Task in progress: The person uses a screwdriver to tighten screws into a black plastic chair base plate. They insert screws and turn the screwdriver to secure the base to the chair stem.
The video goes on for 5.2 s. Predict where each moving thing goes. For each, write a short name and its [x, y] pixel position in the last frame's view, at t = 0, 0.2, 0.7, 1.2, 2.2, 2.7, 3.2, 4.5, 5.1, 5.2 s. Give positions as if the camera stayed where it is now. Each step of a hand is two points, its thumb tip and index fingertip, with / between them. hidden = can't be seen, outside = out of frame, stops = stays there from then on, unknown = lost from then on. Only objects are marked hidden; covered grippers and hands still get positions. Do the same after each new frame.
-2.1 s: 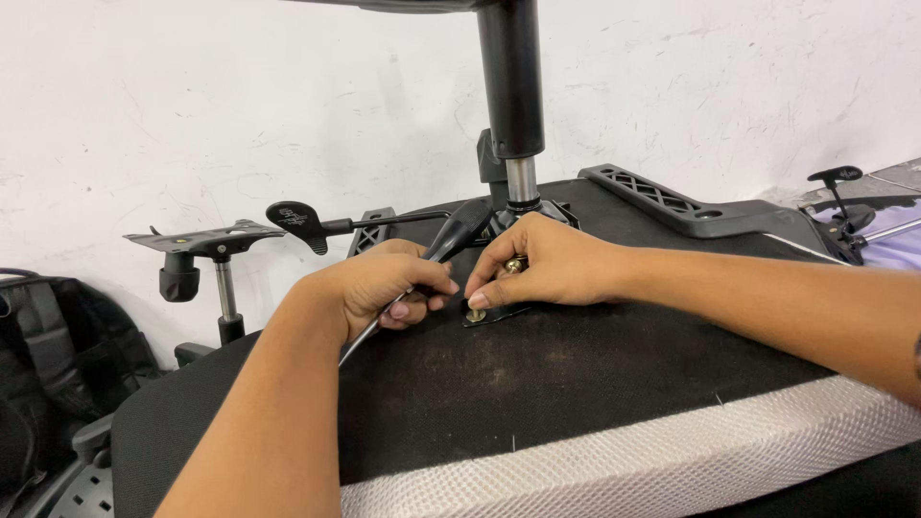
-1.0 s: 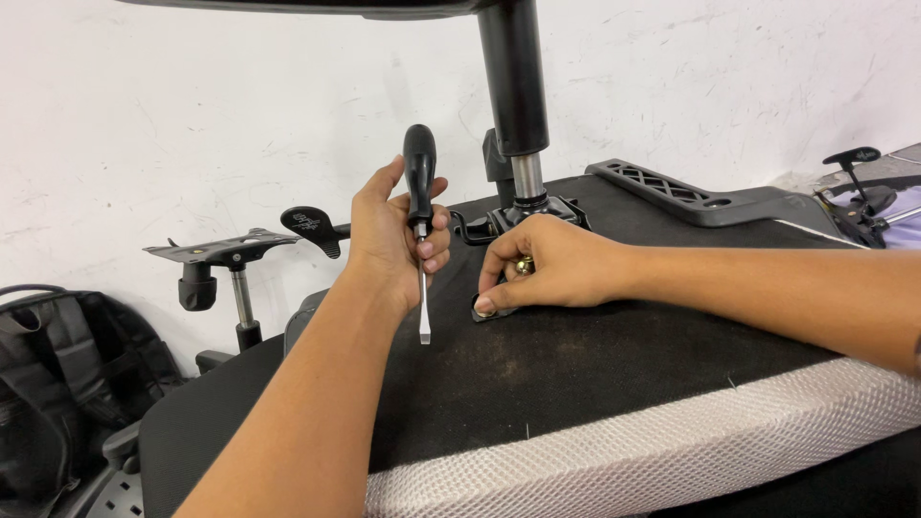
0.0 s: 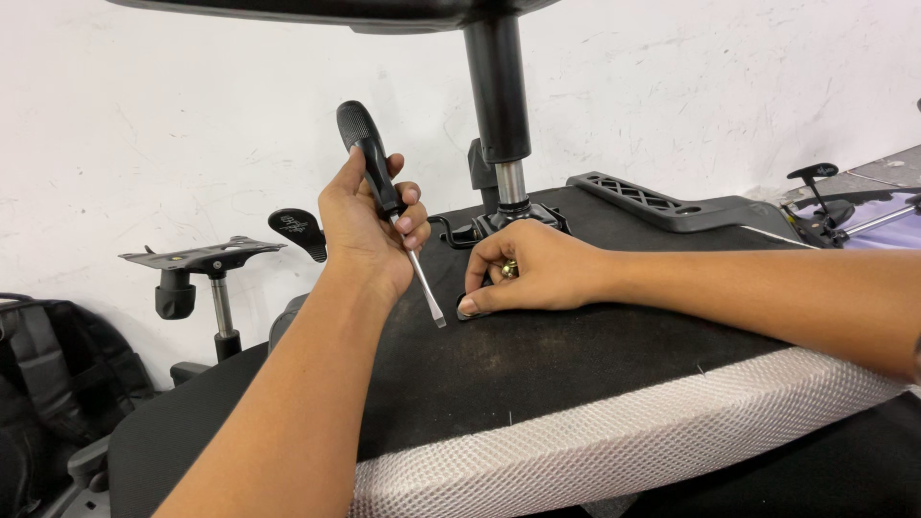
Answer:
black-handled flathead screwdriver: [393, 213] [391, 212] [377, 196] [420, 178] [441, 165] [442, 170] [429, 171] stops
left hand: [353, 150]/[396, 165] [350, 150]/[395, 163] [308, 145]/[363, 146] [371, 124]/[420, 120] [405, 93]/[450, 105] [422, 99]/[452, 120] [434, 130]/[439, 125] [394, 100]/[426, 131] [384, 87]/[426, 134] [410, 96]/[421, 124]
right hand: [473, 311]/[482, 302] [471, 305]/[463, 293] [474, 313]/[467, 303] [476, 310]/[471, 295] [464, 274]/[466, 279] [462, 285]/[472, 288] [460, 288]/[477, 294] [464, 289]/[482, 297] stops

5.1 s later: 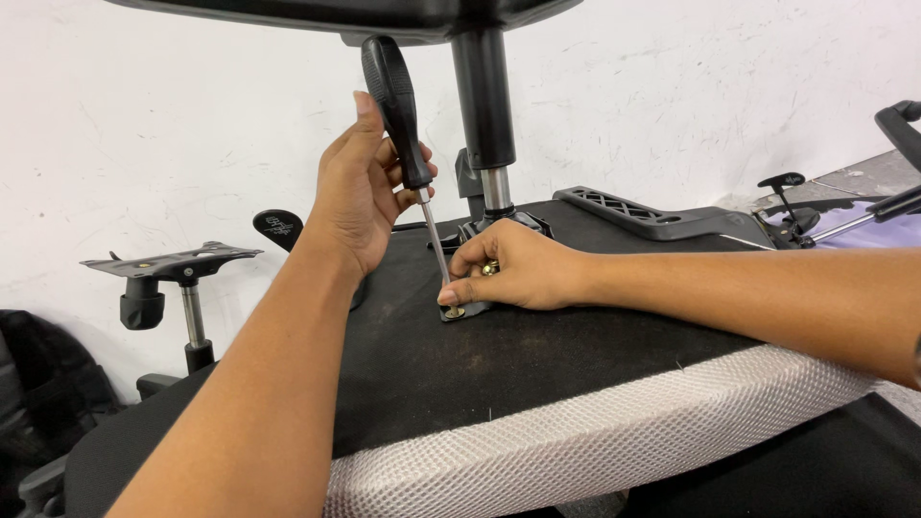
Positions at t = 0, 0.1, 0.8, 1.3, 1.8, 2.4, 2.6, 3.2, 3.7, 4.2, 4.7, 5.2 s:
black-handled flathead screwdriver: [416, 174] [411, 176] [407, 179] [414, 179] [410, 180] [413, 179] [412, 179] [411, 178] [388, 191] [407, 182] [407, 182] [417, 175]
left hand: [364, 91]/[406, 139] [391, 101]/[401, 130] [377, 102]/[385, 128] [370, 104]/[419, 124] [371, 107]/[412, 121] [377, 100]/[410, 129] [367, 101]/[419, 111] [368, 98]/[417, 113] [383, 103]/[398, 128] [323, 85]/[396, 125] [316, 90]/[404, 131] [347, 91]/[426, 110]
right hand: [443, 302]/[462, 305] [442, 303]/[459, 305] [444, 306]/[465, 310] [443, 300]/[452, 298] [445, 303]/[465, 306] [444, 312]/[467, 310] [447, 311]/[466, 311] [439, 292]/[436, 291] [443, 300]/[454, 303] [443, 304]/[469, 303] [444, 308]/[467, 308] [442, 298]/[454, 297]

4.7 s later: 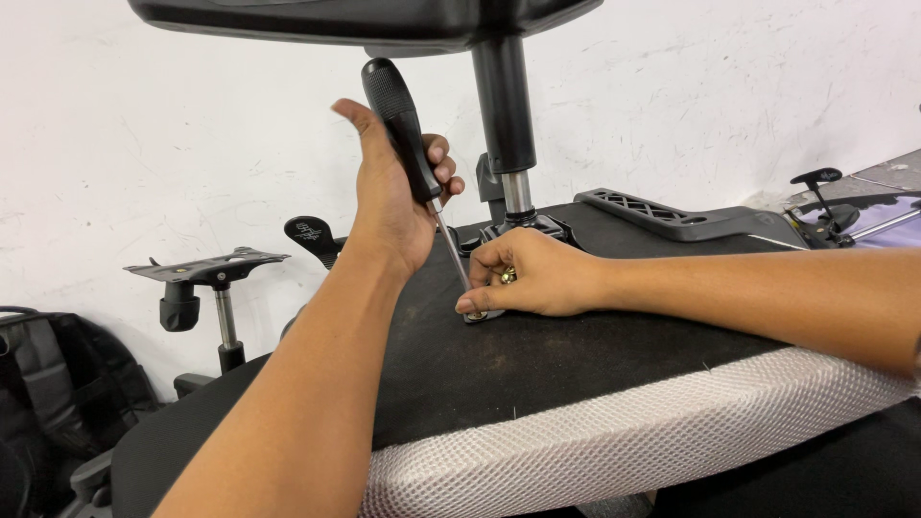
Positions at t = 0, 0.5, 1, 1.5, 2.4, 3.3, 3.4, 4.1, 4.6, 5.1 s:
black-handled flathead screwdriver: [426, 189] [435, 182] [433, 185] [436, 182] [443, 181] [434, 184] [433, 184] [448, 180] [440, 183] [432, 189]
left hand: [339, 104]/[422, 139] [367, 103]/[443, 118] [365, 102]/[441, 122] [387, 96]/[429, 133] [383, 97]/[432, 142] [401, 95]/[433, 121] [395, 92]/[443, 112] [419, 101]/[446, 121] [390, 95]/[431, 133] [408, 99]/[422, 126]

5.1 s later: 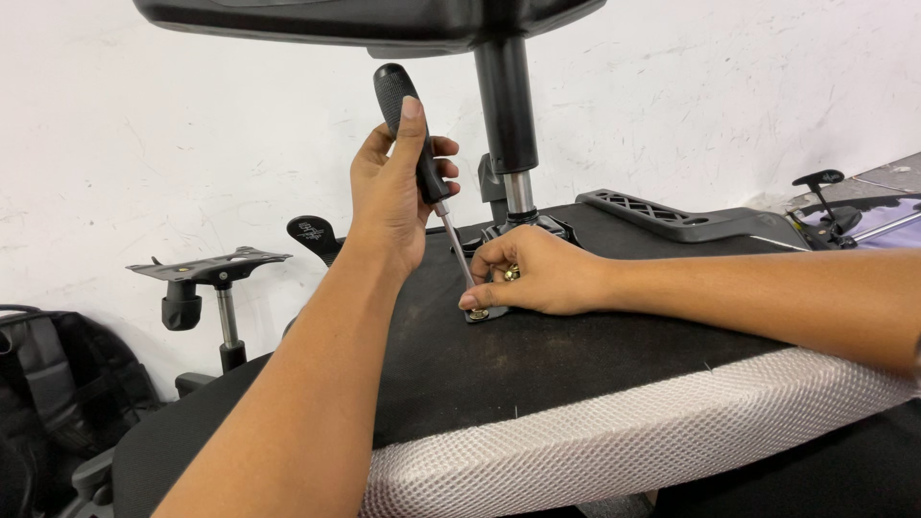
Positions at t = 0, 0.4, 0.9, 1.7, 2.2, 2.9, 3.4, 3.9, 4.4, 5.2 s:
black-handled flathead screwdriver: [433, 190] [446, 183] [441, 180] [441, 187] [438, 185] [435, 185] [447, 183] [450, 184] stops
left hand: [411, 101]/[423, 127] [403, 95]/[440, 128] [401, 91]/[439, 126] [387, 104]/[436, 124] [410, 104]/[412, 114] [429, 108]/[424, 120] [400, 99]/[438, 133] [419, 103]/[443, 124] [449, 125]/[427, 121] [444, 126]/[438, 124]
right hand: [465, 307]/[488, 305] [467, 293]/[475, 301] [466, 294]/[474, 299] [466, 293]/[471, 298] [466, 296]/[478, 302] [468, 292]/[475, 295] [470, 289]/[474, 292] [463, 288]/[462, 285] [468, 293]/[486, 295] [467, 288]/[468, 287]

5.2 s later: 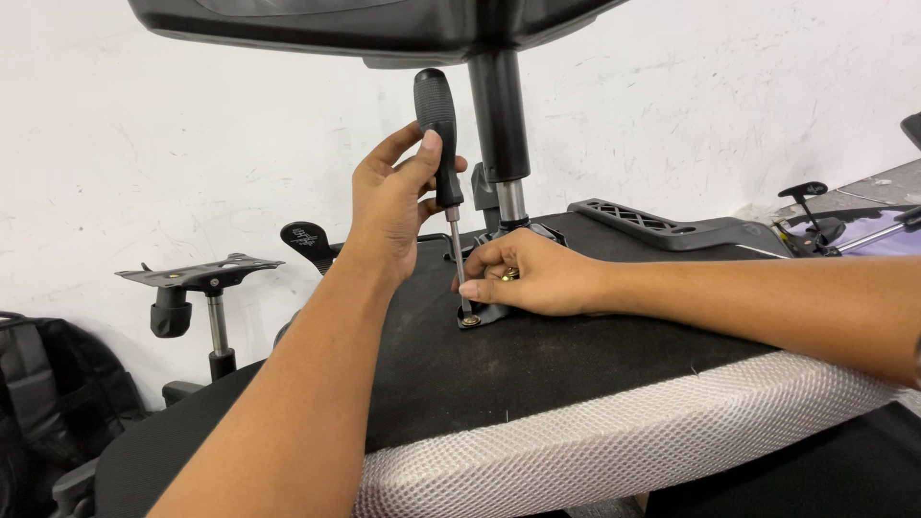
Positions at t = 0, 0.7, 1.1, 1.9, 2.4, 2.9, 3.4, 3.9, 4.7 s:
black-handled flathead screwdriver: [449, 196] [436, 200] [431, 202] [438, 197] [440, 195] [440, 200] [437, 202] [410, 200] [469, 277]
handful of brass screws: [509, 275] [506, 277] [504, 279] [507, 276] [507, 276] [506, 280] [505, 280] [518, 264] [537, 240]
left hand: [440, 135]/[435, 132] [403, 130]/[431, 144] [414, 118]/[416, 142] [414, 113]/[431, 139] [408, 112]/[428, 135] [397, 118]/[437, 152] [418, 123]/[428, 147] [360, 129]/[388, 147] [522, 235]/[510, 239]
right hand: [462, 294]/[463, 293] [462, 299]/[462, 296] [460, 306]/[476, 307] [463, 298]/[472, 300] [461, 299]/[468, 297] [461, 301]/[461, 297] [460, 305]/[467, 305] [472, 251]/[480, 275] [529, 218]/[510, 227]

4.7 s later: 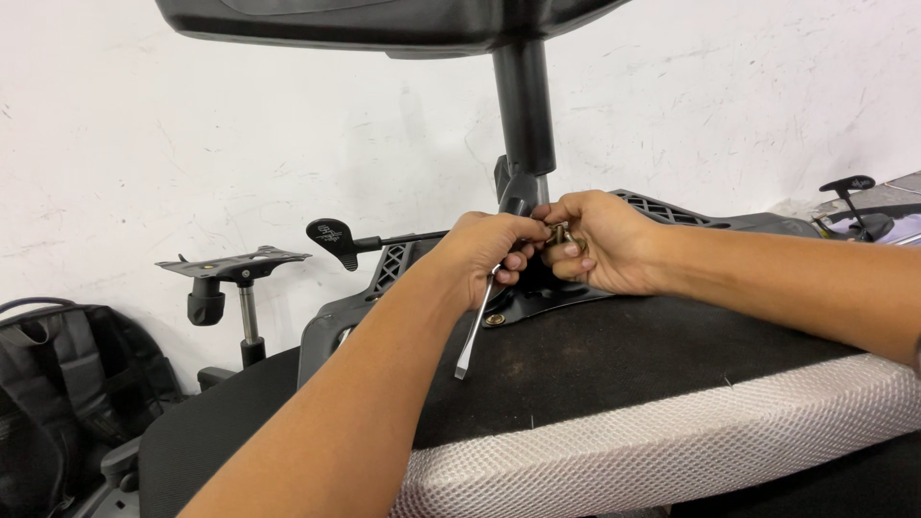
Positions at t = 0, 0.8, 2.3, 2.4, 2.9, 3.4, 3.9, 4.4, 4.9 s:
black-handled flathead screwdriver: [492, 273] [490, 281] [565, 266] [569, 258] [552, 251] [553, 252] [554, 254] [576, 193] [612, 136]
brass screw: hidden hidden [645, 265] [647, 272] [650, 285] stops
handful of brass screws: [561, 236] [568, 253] [691, 234] [691, 240] [696, 248] [696, 248] [690, 255] [678, 258] [691, 254]
left hand: [547, 231]/[535, 235] [552, 243]/[538, 257] [607, 199]/[596, 221] [607, 188]/[594, 211] [612, 280]/[602, 267] [615, 279]/[608, 265] [621, 272]/[614, 261] [666, 163]/[647, 157] [600, 38]/[635, 71]
right hand: [553, 214]/[533, 223] [544, 187]/[534, 246] [639, 251]/[637, 257] [641, 260]/[643, 266] [649, 274]/[650, 274] [638, 275]/[657, 282] [639, 284]/[655, 285] [649, 282]/[651, 277] [647, 282]/[651, 274]

